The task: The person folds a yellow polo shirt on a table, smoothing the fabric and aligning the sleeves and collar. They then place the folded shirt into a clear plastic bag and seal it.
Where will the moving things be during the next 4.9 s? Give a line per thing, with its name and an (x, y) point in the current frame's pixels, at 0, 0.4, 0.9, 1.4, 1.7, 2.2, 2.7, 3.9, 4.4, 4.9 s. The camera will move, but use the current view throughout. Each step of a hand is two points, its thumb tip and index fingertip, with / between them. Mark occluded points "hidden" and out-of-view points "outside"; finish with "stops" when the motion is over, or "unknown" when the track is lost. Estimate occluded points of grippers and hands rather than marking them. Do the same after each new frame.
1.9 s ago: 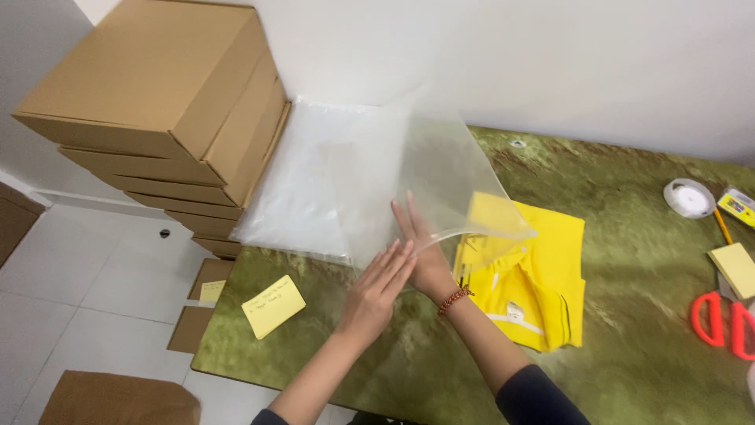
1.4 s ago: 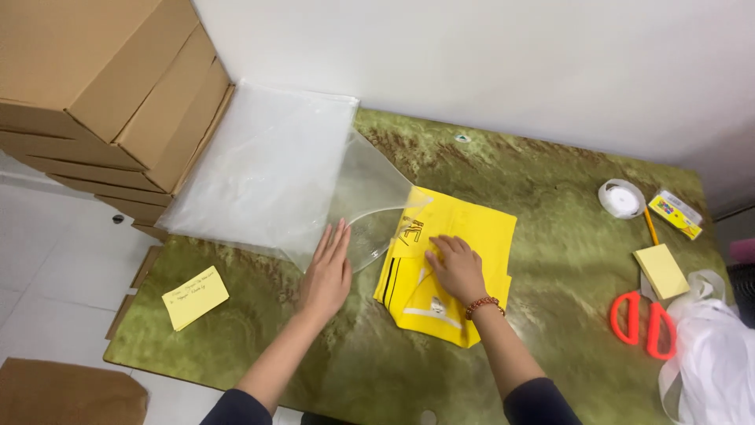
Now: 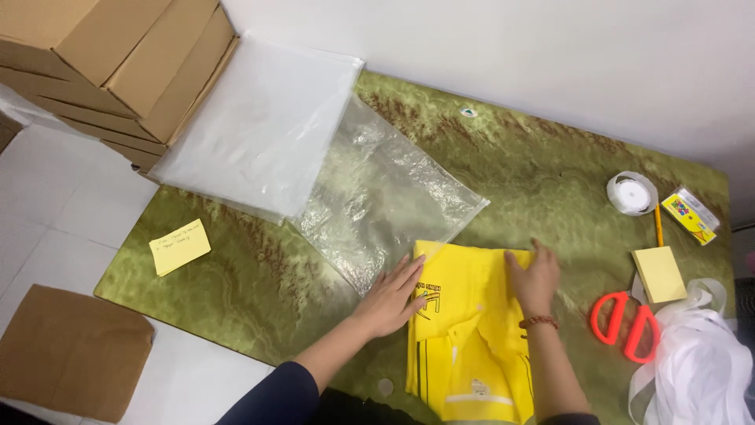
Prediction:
yellow polo shirt: (472, 333) (457, 321) (428, 297) (410, 286) (395, 285) (394, 262) (404, 241) (393, 226) (442, 280) (430, 268)
clear plastic zip bag: (375, 195) (371, 192) (350, 195) (348, 188) (342, 192) (345, 193) (365, 180) (369, 178) (414, 207) (411, 203)
left hand: (427, 299)/(423, 268) (419, 298)/(420, 264) (408, 278)/(403, 246) (432, 244)/(428, 216) (427, 262)/(424, 234) (402, 277)/(402, 245) (414, 279)/(416, 246) (395, 284)/(396, 246) (442, 332)/(451, 294) (429, 327)/(436, 289)
right hand: (507, 252)/(534, 241) (489, 259)/(504, 267) (450, 236)/(452, 242) (434, 244)/(437, 234) (424, 240)/(433, 242) (435, 240)/(431, 247) (458, 229)/(459, 236) (461, 240)/(466, 237) (535, 312)/(524, 312) (484, 303)/(490, 300)

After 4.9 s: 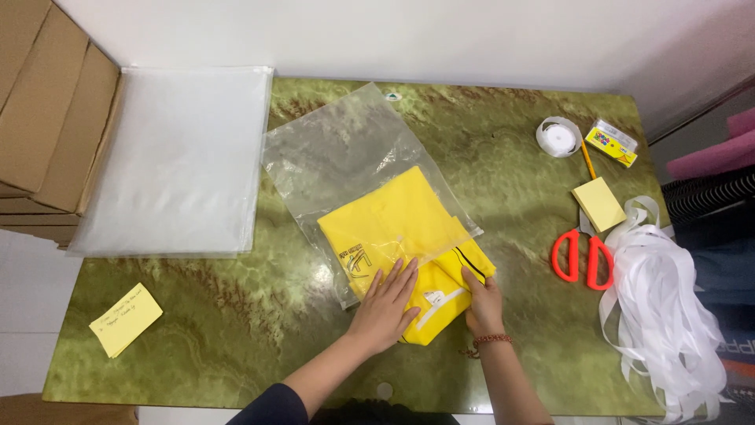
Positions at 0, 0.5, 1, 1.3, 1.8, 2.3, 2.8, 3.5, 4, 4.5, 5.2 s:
yellow polo shirt: (405, 254) (380, 230) (360, 210) (357, 200) (434, 225) (387, 177) (380, 157) (354, 126) (356, 166) stops
clear plastic zip bag: (369, 195) (354, 182) (345, 173) (350, 172) (417, 184) (385, 164) (384, 157) (378, 168) (363, 196) (361, 192) (356, 198)
left hand: (420, 308)/(416, 270) (382, 297)/(372, 262) (375, 296)/(365, 261) (366, 296)/(357, 264) (414, 312)/(414, 274) (389, 297)/(384, 255) (357, 256)/(363, 257) (347, 270)/(350, 272) (299, 295)/(281, 280) (401, 260)/(390, 231) (430, 306)/(431, 276)
right hand: (464, 269)/(469, 263) (451, 244)/(447, 241) (398, 244)/(407, 230) (401, 238)/(403, 233) (466, 273)/(467, 261) (409, 217)/(407, 221) (398, 203)/(404, 199) (374, 177)/(382, 169) (462, 278)/(455, 283) (463, 257)/(457, 265) (446, 282)/(445, 286)

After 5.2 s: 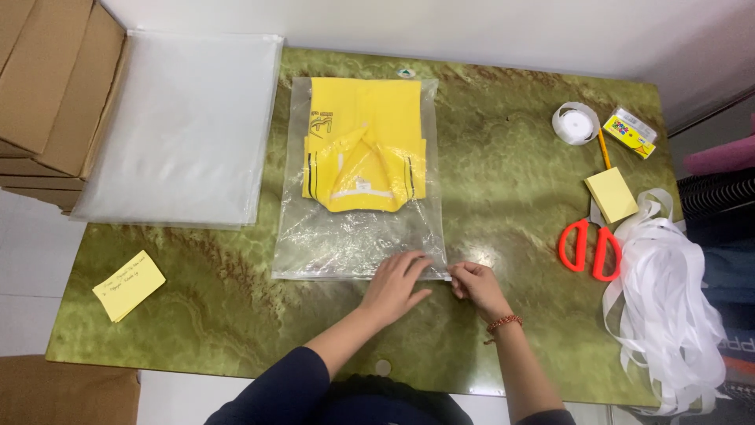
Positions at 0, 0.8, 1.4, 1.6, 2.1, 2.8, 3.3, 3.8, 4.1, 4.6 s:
yellow polo shirt: (365, 145) (365, 145) (365, 145) (365, 145) (365, 145) (365, 145) (365, 145) (365, 145) (365, 145) (370, 170)
clear plastic zip bag: (361, 179) (356, 178) (355, 176) (358, 175) (374, 172) (373, 220) (373, 220) (373, 220) (371, 221) (371, 185)
left hand: (430, 292)/(433, 261) (430, 232)/(430, 230) (416, 236)/(411, 241) (394, 248)/(388, 251) (295, 275)/(288, 275) (365, 257)/(364, 226) (337, 266)/(319, 233) (311, 260)/(295, 246) (303, 250)/(302, 250) (286, 206)/(299, 209)
right hand: (448, 269)/(446, 272) (434, 240)/(429, 241) (441, 225)/(433, 225) (442, 223)/(435, 223) (477, 234)/(472, 238) (401, 242)/(421, 215) (424, 267)/(449, 243) (462, 251)/(474, 251) (444, 252)/(444, 260) (473, 216)/(463, 218)

